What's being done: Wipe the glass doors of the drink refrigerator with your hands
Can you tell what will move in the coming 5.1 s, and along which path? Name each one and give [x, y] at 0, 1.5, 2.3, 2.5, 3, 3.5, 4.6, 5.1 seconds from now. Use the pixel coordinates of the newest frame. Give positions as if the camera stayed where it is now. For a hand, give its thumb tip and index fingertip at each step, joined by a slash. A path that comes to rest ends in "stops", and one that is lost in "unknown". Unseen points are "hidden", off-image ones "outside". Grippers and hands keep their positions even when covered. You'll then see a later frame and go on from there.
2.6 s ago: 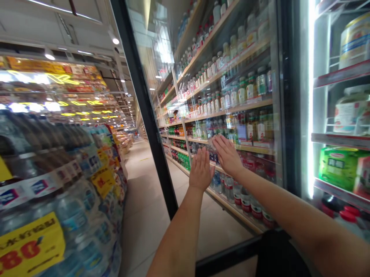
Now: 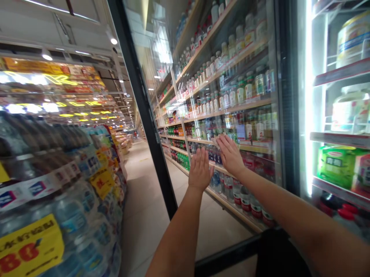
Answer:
crumpled white tissue: [217, 142] [213, 143] [214, 153] [214, 153] [215, 140] [216, 145] [212, 144] [212, 151]
right hand: [222, 152]/[217, 139] [217, 153]/[212, 140] [218, 162]/[213, 150] [219, 164]/[214, 152] [219, 149]/[214, 137] [220, 156]/[215, 144] [214, 153]/[213, 139] [207, 158]/[207, 140]

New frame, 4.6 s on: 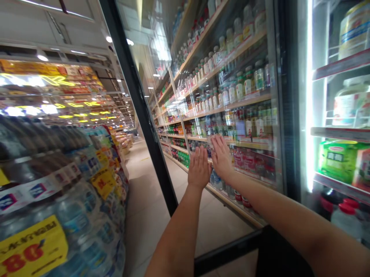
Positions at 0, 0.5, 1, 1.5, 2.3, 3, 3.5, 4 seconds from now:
crumpled white tissue: [211, 142] [211, 149] [211, 155] hidden hidden hidden hidden hidden
left hand: [209, 164]/[206, 149] [205, 163]/[206, 149] [213, 163]/[211, 148] [208, 158]/[209, 145] [194, 156]/[192, 143] [191, 159]/[191, 146] [193, 159]/[192, 144] [197, 165]/[201, 152]
right hand: [213, 151]/[211, 137] [206, 157]/[205, 138] [226, 146]/[228, 132] stops

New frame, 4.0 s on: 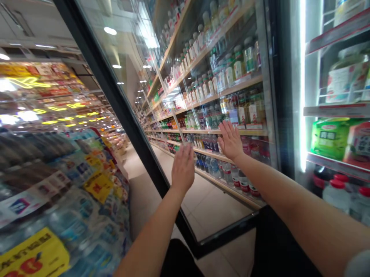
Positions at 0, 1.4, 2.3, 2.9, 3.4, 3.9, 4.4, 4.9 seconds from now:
crumpled white tissue: hidden [200, 156] [180, 144] [191, 152] [181, 146] [184, 148] [188, 153] [189, 153]
left hand: [190, 161]/[192, 147] [196, 168]/[207, 156] [189, 160]/[192, 144] [192, 165]/[197, 150] [191, 160]/[195, 145] [191, 160]/[193, 144] [194, 157]/[183, 140] [194, 158]/[183, 142]

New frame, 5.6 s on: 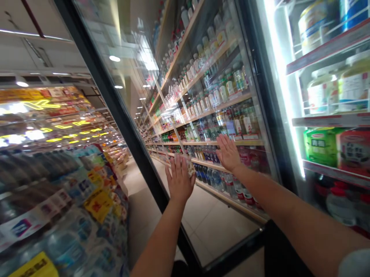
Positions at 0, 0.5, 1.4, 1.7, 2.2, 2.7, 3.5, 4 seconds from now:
crumpled white tissue: [190, 168] [172, 148] [177, 145] [186, 158] [184, 154] [195, 161] [194, 162] [192, 162]
left hand: [193, 171]/[184, 157] [177, 152]/[170, 138] [181, 156]/[180, 142] [188, 166]/[191, 153] [187, 164]/[191, 151] [199, 168]/[195, 153] [184, 175]/[175, 158] [189, 166]/[184, 151]
right hand: [217, 150]/[217, 137] [217, 150]/[216, 137] [217, 151]/[216, 137] [217, 151]/[216, 137] [218, 151]/[217, 137] [203, 162]/[197, 148] [182, 171]/[179, 156] [200, 162]/[189, 152]

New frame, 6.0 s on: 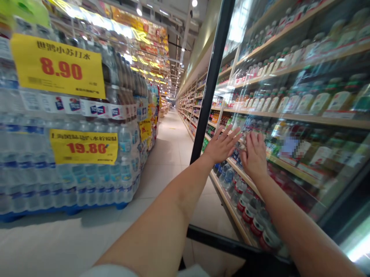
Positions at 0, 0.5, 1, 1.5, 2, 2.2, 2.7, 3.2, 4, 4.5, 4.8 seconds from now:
crumpled white tissue: [247, 144] [263, 141] [278, 146] [244, 146] [261, 145] [246, 148] [279, 146] [250, 153] [245, 149] [259, 147] [262, 145]
right hand: [244, 151]/[249, 134] [258, 147]/[265, 131] [269, 152]/[280, 137] [247, 151]/[252, 136] [254, 151]/[259, 136] [249, 153]/[251, 138] [270, 153]/[281, 138] [253, 159]/[255, 144] [247, 154]/[246, 139] [255, 152]/[259, 137] [258, 150]/[262, 136]

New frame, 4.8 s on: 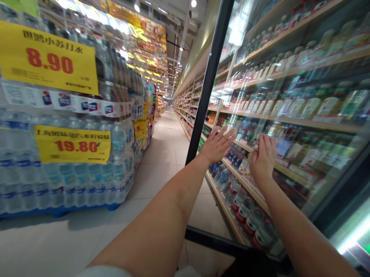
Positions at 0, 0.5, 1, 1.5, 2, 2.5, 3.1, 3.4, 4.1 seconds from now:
crumpled white tissue: [257, 146] [245, 148] [249, 146] [247, 147] [248, 150] [247, 162] [248, 164] [244, 154] [243, 151]
right hand: [252, 152]/[257, 137] [247, 153]/[249, 137] [247, 151]/[250, 136] [248, 152]/[252, 136] [248, 154]/[251, 139] [254, 154]/[259, 140] [254, 157]/[256, 143] [245, 156]/[244, 142] [245, 153]/[246, 138]

